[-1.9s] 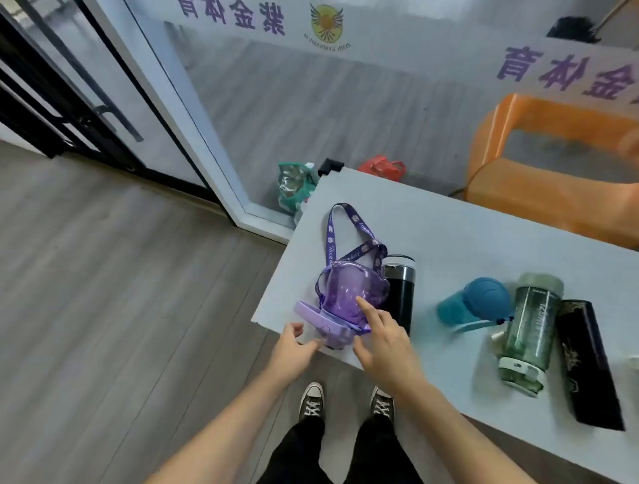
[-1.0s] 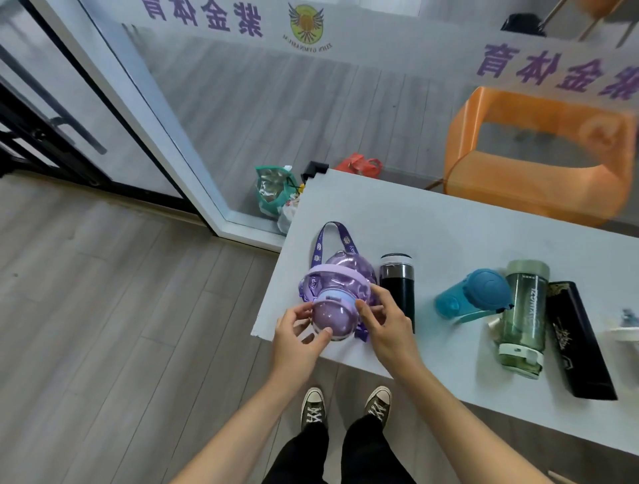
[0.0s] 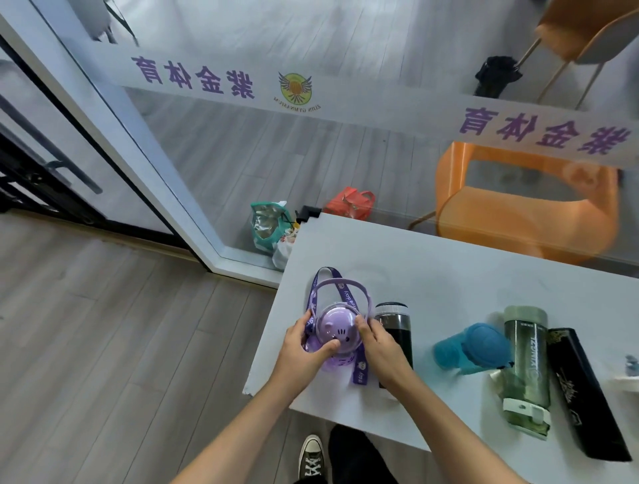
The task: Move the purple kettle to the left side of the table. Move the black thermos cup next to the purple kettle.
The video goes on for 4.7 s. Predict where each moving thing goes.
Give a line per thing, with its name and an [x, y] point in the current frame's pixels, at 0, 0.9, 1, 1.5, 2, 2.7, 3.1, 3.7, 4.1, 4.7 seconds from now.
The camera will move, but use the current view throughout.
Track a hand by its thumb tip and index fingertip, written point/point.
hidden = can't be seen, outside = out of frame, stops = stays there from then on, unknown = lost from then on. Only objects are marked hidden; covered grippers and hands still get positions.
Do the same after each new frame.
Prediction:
purple kettle with strap: [337, 329] [330, 225] stops
black thermos with silver band: [396, 334] [396, 334] [396, 334] [396, 334] [396, 334] [363, 347] [371, 346] [395, 271] [401, 238] [397, 233]
left hand: [340, 342]/[312, 309] [336, 222]/[312, 210] [333, 223]/[312, 209] [335, 218]/[310, 200] [322, 233]/[305, 211] [346, 346]/[353, 329] [359, 345]/[360, 323] [375, 279]/[382, 260] [387, 251]/[389, 232] [387, 245]/[387, 225]
right hand: [357, 314]/[351, 320] [336, 207]/[357, 204] [335, 205]/[353, 208] [333, 204]/[349, 208] [357, 223]/[370, 220] [376, 343]/[378, 336] [375, 340]/[379, 336] [415, 270]/[404, 277] [419, 231]/[409, 243] [415, 225]/[406, 236]

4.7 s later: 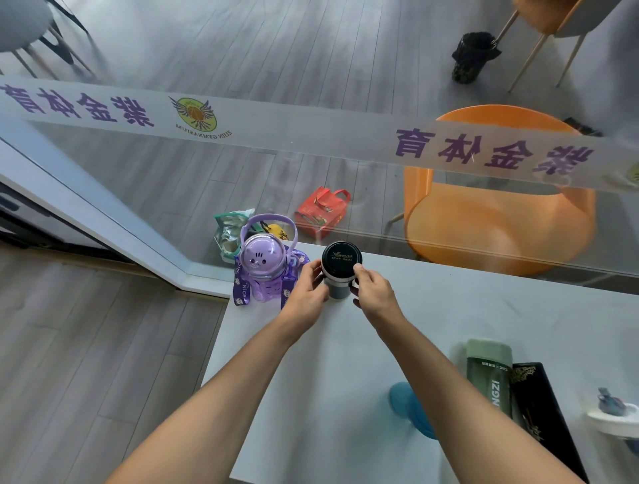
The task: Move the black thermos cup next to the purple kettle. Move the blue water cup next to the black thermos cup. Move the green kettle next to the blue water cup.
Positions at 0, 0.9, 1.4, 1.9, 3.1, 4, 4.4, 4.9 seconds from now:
blue water cup: [410, 406] [410, 406] [435, 415] [435, 347] [408, 282] stops
green translucent kettle: [490, 379] [490, 379] [490, 379] [490, 379] [490, 379] [489, 410] [516, 409] [527, 371]
left hand: [325, 288]/[327, 263] [372, 381]/[385, 377] [414, 416]/[418, 403] [417, 351]/[411, 337] [393, 291]/[386, 282] [485, 473]/[483, 438] [512, 447]/[515, 427] [533, 381]/[534, 358]
right hand: [357, 263]/[351, 271] [481, 368]/[469, 365] [453, 412]/[440, 405] [452, 341]/[436, 341] [438, 278]/[430, 281] [511, 483]/[520, 428] [548, 477]/[544, 422] [575, 393]/[563, 360]

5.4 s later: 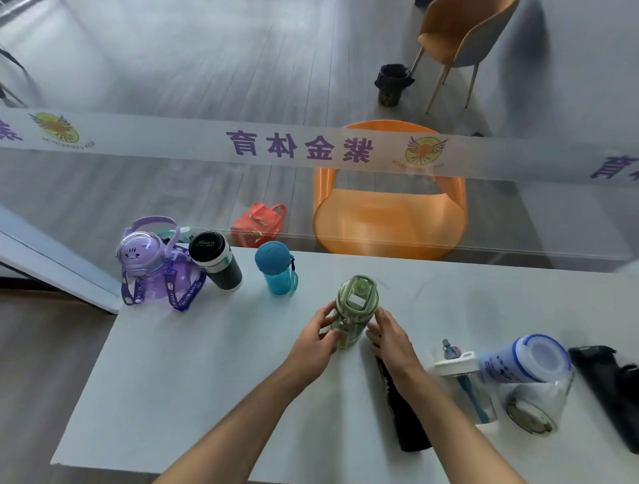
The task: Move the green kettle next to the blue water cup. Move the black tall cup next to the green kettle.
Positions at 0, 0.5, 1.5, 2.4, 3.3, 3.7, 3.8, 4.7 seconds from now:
green translucent kettle: [353, 310] [345, 263] stops
tall black cup with gold pattern: [404, 411] [404, 411] [391, 383] [381, 390] [384, 361] [398, 355] [397, 351] [404, 279]
left hand: [335, 330]/[336, 301] [332, 286]/[328, 261] [351, 376]/[358, 369] [388, 379]/[375, 367] [398, 340]/[383, 343] [368, 343]/[365, 363] [366, 346]/[364, 347] [403, 305]/[403, 273]
right hand: [378, 309]/[364, 309] [366, 257]/[353, 259] [402, 389]/[414, 373] [400, 413]/[391, 403] [413, 399]/[416, 365] [426, 377]/[441, 343] [413, 369]/[428, 328] [413, 292]/[421, 274]

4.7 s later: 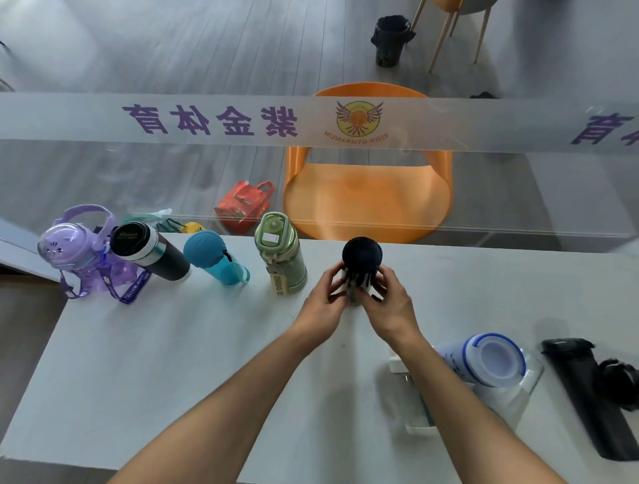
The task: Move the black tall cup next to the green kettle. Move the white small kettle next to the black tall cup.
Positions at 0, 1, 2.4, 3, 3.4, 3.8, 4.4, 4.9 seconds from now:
small white kettle with straw: [414, 397] [414, 397] [416, 391] [394, 405] [385, 376] [431, 294] [429, 274] [423, 276]
left hand: [343, 300]/[346, 264] [347, 291]/[342, 249] [396, 404]/[387, 374] [373, 417]/[370, 402] [369, 400]/[365, 373] [416, 323]/[412, 293] [429, 302]/[414, 272] [426, 305]/[406, 273]
right hand: [354, 286]/[368, 264] [362, 282]/[377, 252] [417, 401]/[424, 370] [408, 406]/[411, 404] [410, 379]/[400, 366] [466, 292]/[444, 288] [458, 276]/[444, 267] [456, 277]/[444, 265]

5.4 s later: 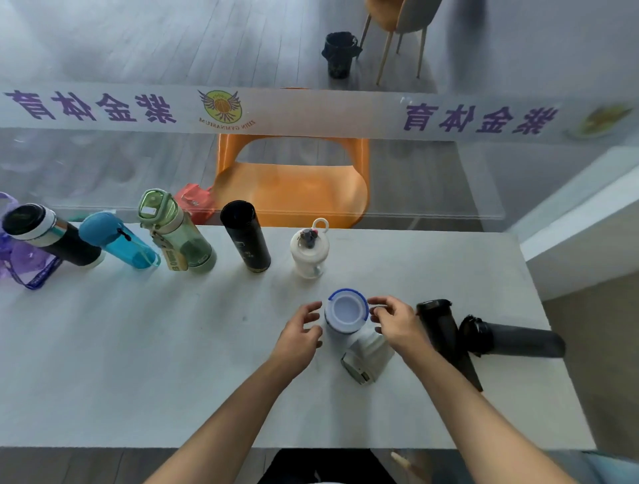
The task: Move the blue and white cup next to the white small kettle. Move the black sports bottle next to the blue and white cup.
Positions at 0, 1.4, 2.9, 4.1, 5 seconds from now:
blue and white cup: [346, 312] [374, 245] [371, 250] [371, 250] [372, 233]
black sports bottle: [447, 339] [447, 339] [437, 349] [438, 266] [423, 241]
left hand: [316, 328]/[321, 303] [369, 272]/[360, 246] [437, 365]/[424, 343] [436, 276]/[431, 256] [388, 247]/[386, 212]
right hand: [377, 314]/[366, 308] [393, 254]/[387, 247] [434, 365]/[452, 357] [457, 255]/[446, 255] [442, 226]/[431, 227]

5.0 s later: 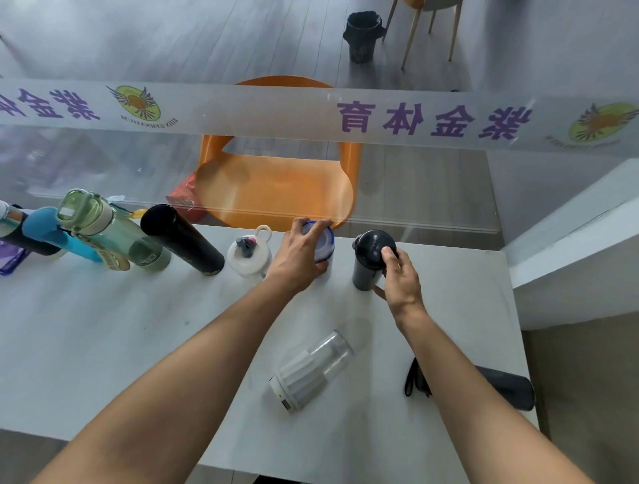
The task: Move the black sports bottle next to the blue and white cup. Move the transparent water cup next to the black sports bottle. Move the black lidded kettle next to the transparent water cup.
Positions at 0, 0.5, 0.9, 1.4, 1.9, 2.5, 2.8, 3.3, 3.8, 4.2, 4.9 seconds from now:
transparent cup with grey lid: [310, 371] [310, 371] [310, 371] [315, 369] [363, 359] [446, 269] [443, 269] [443, 273] stops
dark grey bottle with black lid and loop: [489, 386] [489, 386] [489, 386] [489, 386] [489, 386] [489, 386] [489, 386] [489, 386] [480, 385] [478, 388] [538, 322]
left hand: [327, 263]/[329, 223] [261, 280]/[256, 234] [257, 266]/[259, 224] [291, 375]/[297, 357] [344, 346]/[354, 346] [428, 274]/[441, 266] [427, 269]/[436, 263] [425, 276]/[434, 269] [416, 372]/[432, 349] [424, 387]/[440, 363] [498, 327]/[519, 310]
right hand: [383, 246]/[380, 244] [400, 289]/[397, 288] [371, 308]/[376, 305] [329, 395]/[343, 390] [364, 366]/[380, 354] [464, 273]/[472, 269] [461, 271]/[469, 268] [460, 273]/[467, 270] [481, 414]/[497, 374] [459, 414]/[478, 369] [504, 338]/[531, 325]

